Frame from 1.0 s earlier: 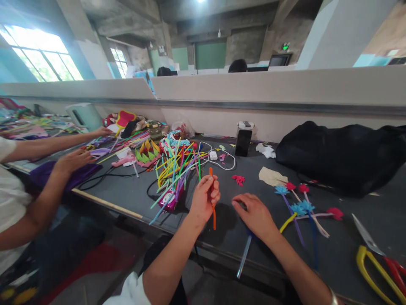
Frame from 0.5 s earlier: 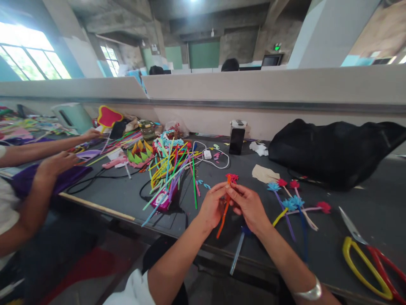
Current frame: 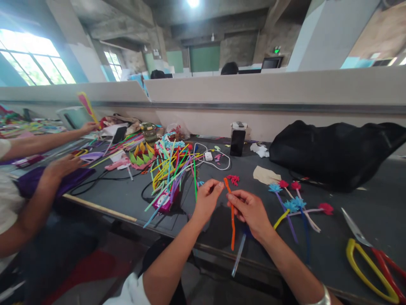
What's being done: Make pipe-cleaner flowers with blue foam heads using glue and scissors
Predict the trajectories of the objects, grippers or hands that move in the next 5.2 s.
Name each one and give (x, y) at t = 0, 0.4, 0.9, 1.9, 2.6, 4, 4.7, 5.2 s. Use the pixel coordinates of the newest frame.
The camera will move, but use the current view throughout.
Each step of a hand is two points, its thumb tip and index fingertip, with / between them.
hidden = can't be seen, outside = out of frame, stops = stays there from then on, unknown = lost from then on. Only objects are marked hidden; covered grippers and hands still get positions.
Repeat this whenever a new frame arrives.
orange pipe cleaner: (232, 213) (241, 212) (238, 202) (296, 190) (274, 291) (271, 294) (273, 300) (269, 302)
left hand: (224, 184)/(223, 189) (197, 176)/(193, 189) (241, 198)/(241, 203) (222, 218)/(224, 219) (238, 263)/(239, 273) (233, 263)/(230, 282) (230, 269)/(230, 283) (220, 275)/(233, 274)
right hand: (228, 196)/(228, 198) (239, 194)/(237, 197) (242, 192)/(239, 194) (305, 182)/(302, 185) (257, 266)/(240, 240) (250, 270)/(240, 263) (256, 267)/(255, 275) (254, 280)/(242, 257)

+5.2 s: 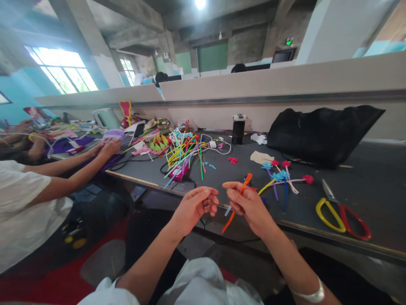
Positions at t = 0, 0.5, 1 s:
orange pipe cleaner: (237, 204) (249, 198) (242, 206)
left hand: (210, 190)/(218, 195) (201, 183)/(224, 193) (224, 200)/(228, 211)
right hand: (228, 190)/(225, 189) (230, 191)/(230, 194) (225, 201)/(221, 201)

